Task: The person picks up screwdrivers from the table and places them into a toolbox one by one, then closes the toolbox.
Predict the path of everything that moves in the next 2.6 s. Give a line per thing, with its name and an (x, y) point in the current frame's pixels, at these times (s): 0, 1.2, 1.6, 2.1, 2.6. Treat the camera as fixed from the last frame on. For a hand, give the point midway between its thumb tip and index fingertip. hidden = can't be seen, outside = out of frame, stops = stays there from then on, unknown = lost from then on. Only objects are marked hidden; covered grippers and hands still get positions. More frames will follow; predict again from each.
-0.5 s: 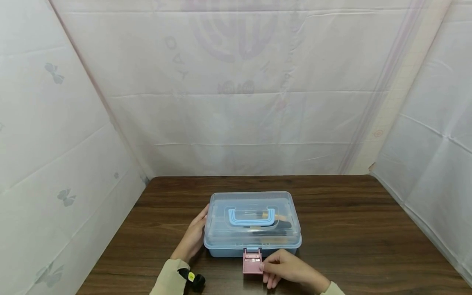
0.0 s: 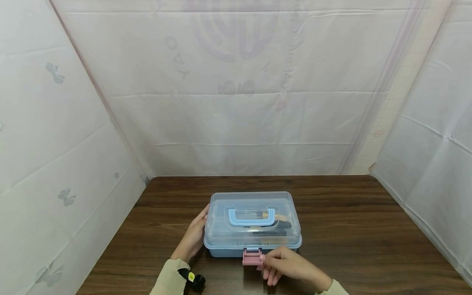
pink toolbox latch: (252, 259) (251, 244) (251, 244) (252, 249) (252, 250)
right hand: (255, 268) (253, 252) (253, 252) (253, 256) (252, 259)

